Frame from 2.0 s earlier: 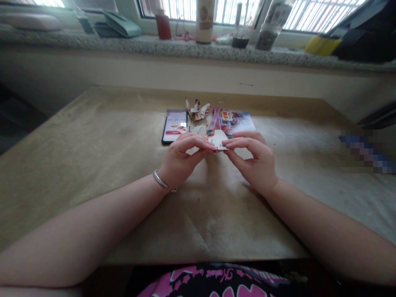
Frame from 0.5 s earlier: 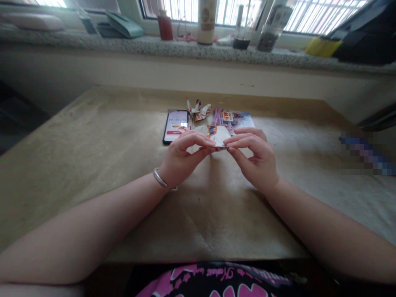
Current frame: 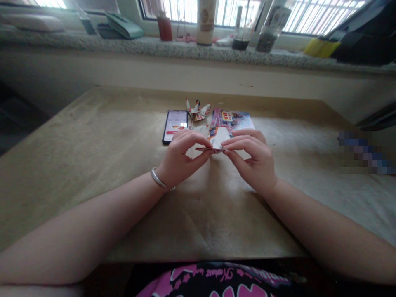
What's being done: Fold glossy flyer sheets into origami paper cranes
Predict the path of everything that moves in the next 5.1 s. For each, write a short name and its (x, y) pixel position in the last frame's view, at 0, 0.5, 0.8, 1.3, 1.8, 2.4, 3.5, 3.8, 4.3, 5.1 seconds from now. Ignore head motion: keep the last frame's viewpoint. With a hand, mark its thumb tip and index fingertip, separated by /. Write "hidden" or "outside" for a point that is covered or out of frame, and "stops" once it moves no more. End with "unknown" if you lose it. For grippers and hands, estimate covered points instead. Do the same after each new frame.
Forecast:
left hand: (216, 152)/(211, 150) (215, 154)/(211, 153) (215, 154)/(211, 155) (215, 154)/(212, 155) (218, 155)/(215, 156) (218, 156)/(214, 158) (216, 153)/(210, 156) (215, 152)/(209, 154) (215, 154)/(210, 155) (204, 144)/(206, 144)

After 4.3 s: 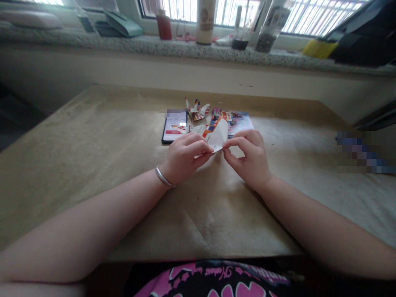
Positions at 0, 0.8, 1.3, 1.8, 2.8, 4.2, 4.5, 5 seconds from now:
glossy flyer sheet being folded: (216, 136) (218, 135) (211, 130) (218, 150) (217, 159) (219, 137) (216, 143) (216, 148)
left hand: (214, 153)/(209, 154) (203, 144)/(205, 144) (196, 133)/(193, 133) (205, 150)/(202, 148) (208, 155)/(205, 157) (197, 139)/(199, 140) (197, 142)/(201, 144) (196, 149)/(204, 155)
right hand: (227, 148)/(225, 149) (227, 149)/(228, 151) (230, 148)/(231, 136) (230, 147)/(230, 142) (223, 154)/(223, 153) (227, 151)/(227, 154) (222, 159)/(223, 159) (229, 152)/(227, 137)

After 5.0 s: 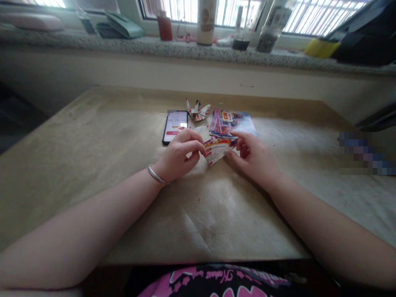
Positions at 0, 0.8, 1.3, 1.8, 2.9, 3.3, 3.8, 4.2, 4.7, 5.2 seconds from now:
glossy flyer sheet being folded: (218, 149) (221, 158) (221, 162) (218, 155) (215, 152) (214, 150) stops
left hand: (198, 150)/(205, 156) (209, 160)/(211, 158) (209, 172)/(215, 172) (210, 169)/(215, 169) (213, 182)/(219, 182) (214, 178)/(220, 178) (215, 181)/(226, 172) (215, 180)/(225, 173) (213, 180)/(223, 169) (213, 180)/(223, 168)
right hand: (231, 153)/(229, 137) (239, 168)/(238, 170) (241, 172)/(239, 174) (238, 162)/(235, 164) (229, 159)/(227, 160) (231, 152)/(227, 148) (230, 152)/(230, 150) stops

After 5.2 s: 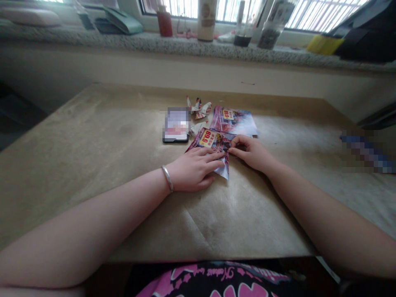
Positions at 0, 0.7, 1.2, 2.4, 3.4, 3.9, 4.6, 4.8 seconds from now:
glossy flyer sheet being folded: (216, 146) (216, 146) (215, 145) (222, 156) (218, 155) (219, 155) (218, 152) (217, 150)
left hand: (214, 178)/(224, 166) (215, 176)/(226, 167) (215, 175)/(226, 168) (214, 172)/(224, 153) (212, 173)/(223, 136) (213, 173)/(222, 134) (214, 169)/(221, 128) (212, 168)/(221, 127)
right hand: (229, 150)/(233, 150) (231, 140)/(236, 135) (226, 145)/(231, 145) (229, 147)/(232, 149) (227, 153)/(230, 151) (227, 154)/(228, 153) (226, 151)/(231, 148) (226, 151)/(233, 150)

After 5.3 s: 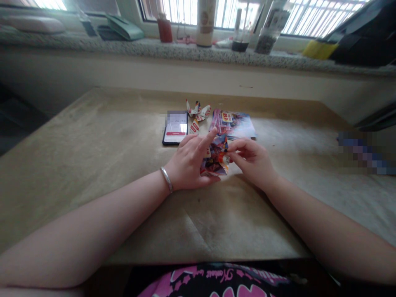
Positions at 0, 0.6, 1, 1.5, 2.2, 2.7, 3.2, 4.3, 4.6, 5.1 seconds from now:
glossy flyer sheet being folded: (216, 157) (211, 155) (212, 155) (210, 154) (211, 150) (213, 148) (214, 148) (214, 150) (214, 152) (213, 155)
left hand: (217, 176)/(217, 128) (216, 173)/(214, 126) (217, 174)/(214, 124) (212, 169)/(214, 123) (213, 165)/(213, 124) (215, 160)/(212, 155) (216, 156)/(217, 153) (217, 154)/(219, 150) (216, 153)/(219, 150) (218, 153)/(215, 151)
right hand: (227, 154)/(227, 153) (224, 162)/(219, 158) (224, 156)/(224, 157) (222, 158)/(220, 159) (223, 158)/(221, 158) (224, 156)/(224, 154) (223, 156)/(224, 152) (220, 158)/(225, 160) (220, 158)/(223, 155) (226, 155)/(224, 156)

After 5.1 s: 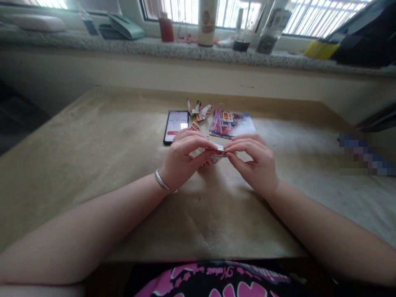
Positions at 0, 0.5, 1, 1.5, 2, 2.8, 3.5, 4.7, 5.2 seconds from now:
left hand: (219, 153)/(216, 150) (217, 152)/(214, 150) (213, 151)/(212, 149) (212, 149)/(212, 148) (215, 151)/(212, 152) (219, 154)/(214, 155) (217, 155)/(215, 153) (216, 153)/(211, 155) (218, 156)/(212, 157)

